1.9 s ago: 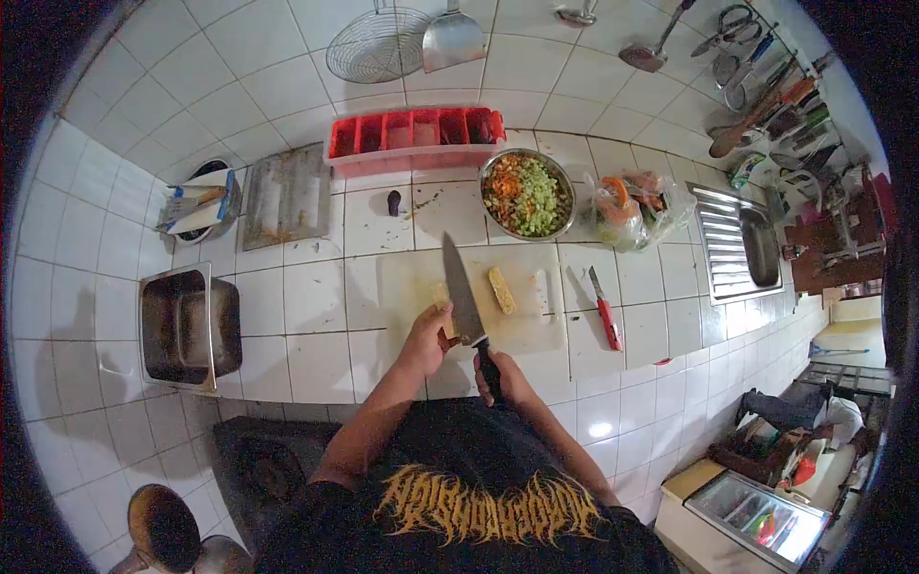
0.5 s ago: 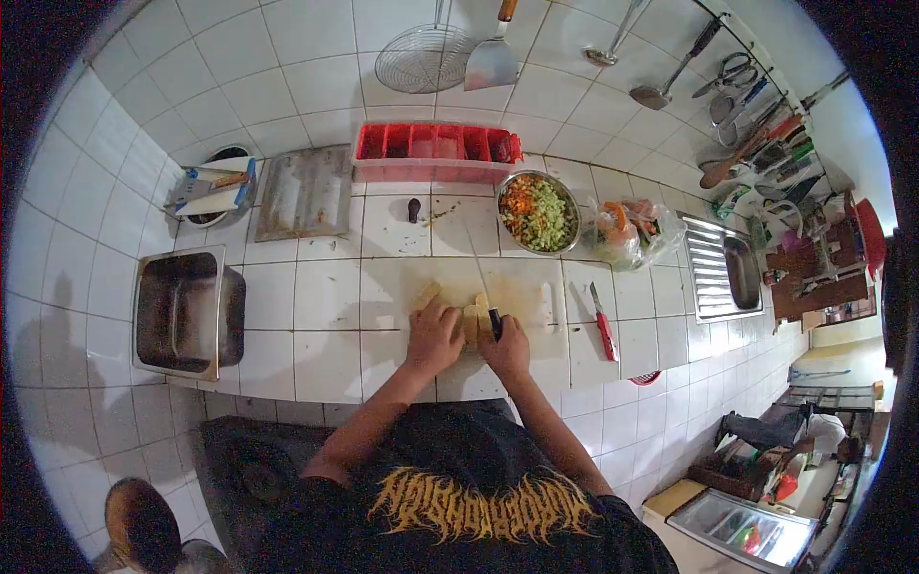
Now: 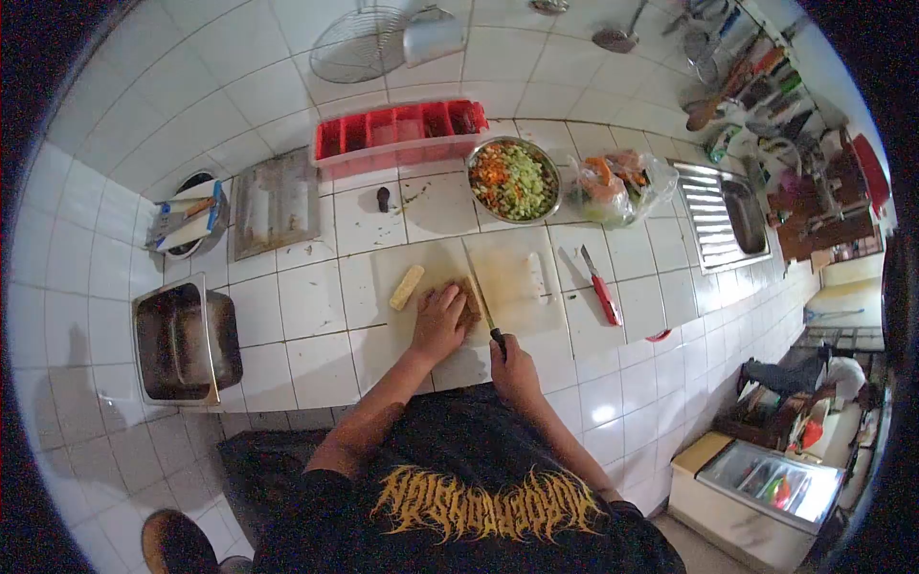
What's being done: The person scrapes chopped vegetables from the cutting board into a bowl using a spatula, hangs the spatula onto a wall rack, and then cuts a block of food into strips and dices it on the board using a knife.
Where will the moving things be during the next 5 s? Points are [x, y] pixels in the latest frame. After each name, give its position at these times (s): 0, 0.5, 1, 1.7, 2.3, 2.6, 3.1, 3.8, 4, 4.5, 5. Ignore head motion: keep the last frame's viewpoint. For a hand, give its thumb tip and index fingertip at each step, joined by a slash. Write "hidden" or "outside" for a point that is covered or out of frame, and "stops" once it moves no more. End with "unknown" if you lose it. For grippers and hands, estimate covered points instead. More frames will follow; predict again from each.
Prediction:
pale yellow food block: [471, 298] [473, 303] [472, 299] [468, 297] [471, 295] [470, 293] [468, 292] [484, 285] [464, 304] [462, 303] [462, 295]
left hand: [469, 321]/[463, 292] [462, 325]/[461, 294] [467, 321]/[461, 293] [467, 319]/[459, 295] [465, 320]/[458, 291] [467, 318]/[459, 292] [465, 318]/[457, 296] [469, 304]/[468, 283] [453, 311]/[448, 291] [459, 322]/[455, 300] [467, 324]/[458, 296]

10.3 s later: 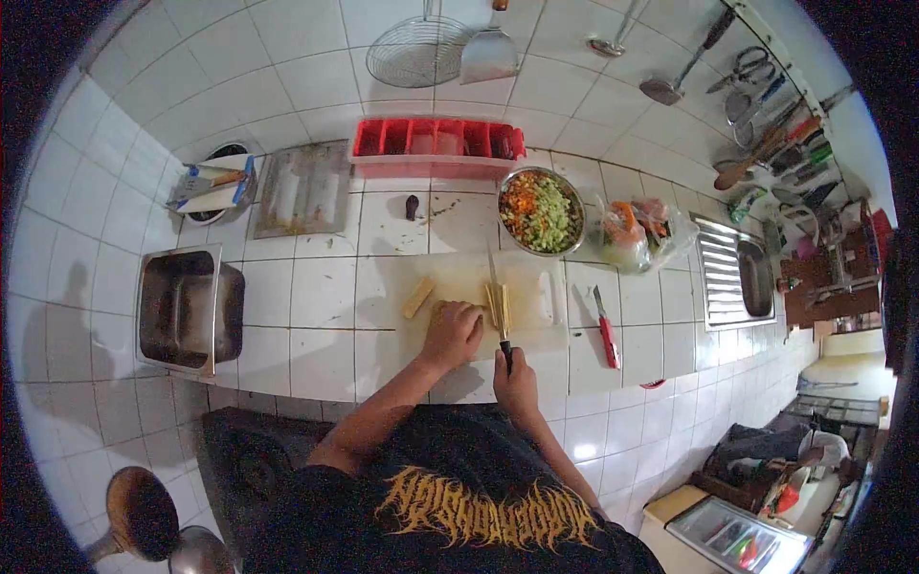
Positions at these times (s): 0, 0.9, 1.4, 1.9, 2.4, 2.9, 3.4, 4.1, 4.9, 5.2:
large black-handled knife: [500, 310] [512, 310] [507, 317] [491, 316] [491, 324] [484, 326] [478, 321] [482, 321] [474, 307] [480, 310]
pale yellow food block: [418, 297] [423, 292] [463, 309] [466, 319] [469, 313] [469, 317] [471, 324] [469, 324] [466, 320] [473, 325]
pale yellow food block: [498, 304] [518, 302] stops
left hand: [481, 325]/[483, 316] [425, 302]/[414, 283] [462, 324]/[457, 305] [470, 336]/[464, 315] [468, 347]/[468, 329] [469, 349]/[468, 327] [465, 348]/[464, 329] [469, 350]/[466, 331] [464, 342]/[463, 328] [469, 346]/[471, 325]
right hand: [498, 353]/[507, 359] [510, 356]/[516, 366] [510, 361]/[515, 370] [498, 360]/[507, 359] [498, 375]/[506, 348] [493, 382]/[501, 349] [482, 377]/[490, 345] [486, 370]/[494, 337] [479, 360]/[489, 326] [485, 358]/[492, 330]

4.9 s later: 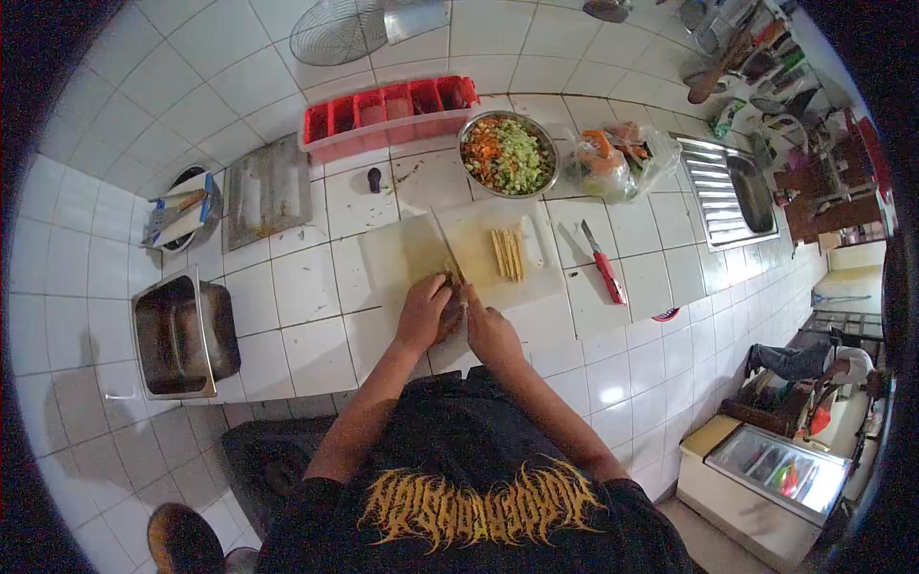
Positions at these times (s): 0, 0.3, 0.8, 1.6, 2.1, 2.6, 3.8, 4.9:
large black-handled knife: [455, 265] [462, 267] [463, 271] [463, 271] [462, 275] [463, 278] [461, 277] [474, 263]
left hand: [453, 304]/[448, 289] [459, 307]/[456, 285] [460, 303]/[456, 283] [454, 305]/[454, 279] [457, 303]/[460, 278] [456, 302]/[455, 278] [446, 301]/[443, 281] [463, 287]/[453, 269]
right hand: [472, 319]/[476, 282] [476, 316]/[478, 286] [475, 331]/[480, 292] [480, 322]/[481, 281] [474, 330]/[475, 294] [478, 338]/[473, 296] [470, 326]/[473, 291] [490, 320]/[500, 284]

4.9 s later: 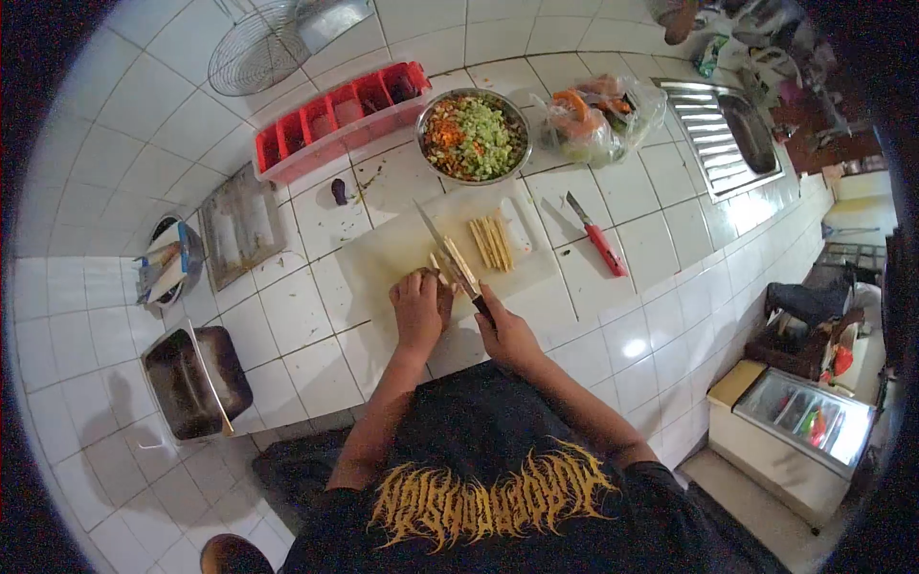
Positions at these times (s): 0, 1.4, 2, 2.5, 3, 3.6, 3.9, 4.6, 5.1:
large black-handled knife: [454, 263] [482, 224] [481, 232] [490, 268] [466, 276] [474, 261] [516, 256] [485, 269] [458, 279]
bunch of pale yellow food strips: hidden [461, 249] [401, 260] [371, 275] [370, 281] [372, 277] stops
left hand: [447, 289]/[434, 271] [476, 258]/[454, 240] [410, 273]/[387, 258] [386, 286]/[364, 267] [420, 301]/[412, 290] [415, 296]/[409, 292] [410, 294]/[402, 290] [449, 283]/[443, 266] [413, 292]/[402, 277]
right hand: [480, 320]/[485, 280] [534, 259]/[526, 228] [518, 279]/[518, 251] [504, 313]/[514, 292] [485, 329]/[492, 313] [491, 314]/[498, 300] [523, 309]/[530, 298] [501, 320]/[509, 301] [478, 328]/[484, 307]

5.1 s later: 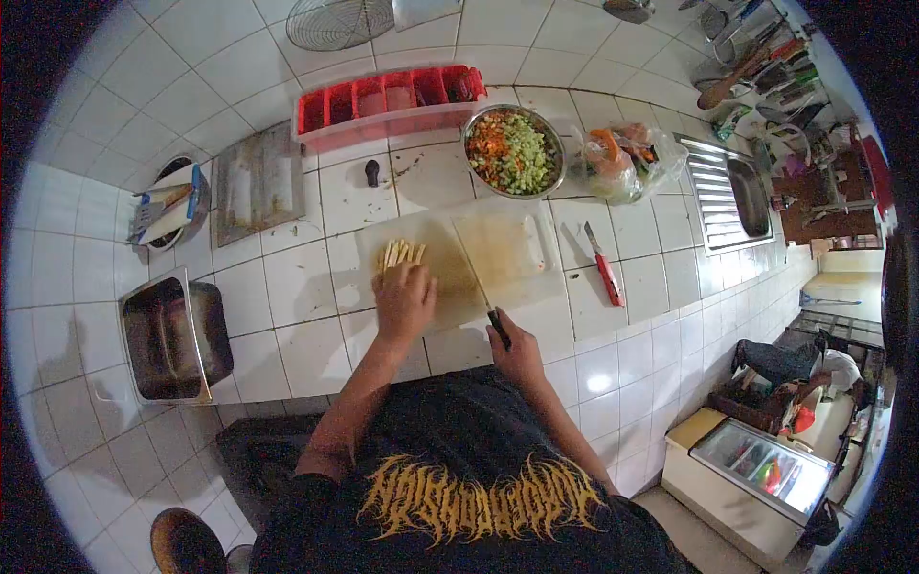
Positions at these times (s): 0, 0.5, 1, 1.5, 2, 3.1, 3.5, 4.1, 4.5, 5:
large black-handled knife: [478, 281] [475, 275] [475, 280] [472, 286] [508, 259] [510, 271] [497, 269] [493, 262] stops
left hand: [432, 286]/[425, 269] [462, 291]/[460, 280] [433, 286]/[427, 274] [422, 269]/[413, 260] [477, 280]/[475, 268] [483, 277]/[482, 267] [480, 280]/[482, 265] [479, 282]/[480, 269] [479, 279]/[478, 272] [472, 283]/[473, 274]
right hand: [490, 331]/[497, 313] [486, 324]/[498, 324] [489, 326]/[500, 328] [487, 330]/[495, 327] [529, 302]/[535, 298] [529, 314]/[535, 315] [507, 314]/[516, 316] [506, 308]/[519, 308] [505, 305]/[518, 308] [501, 316]/[515, 316]

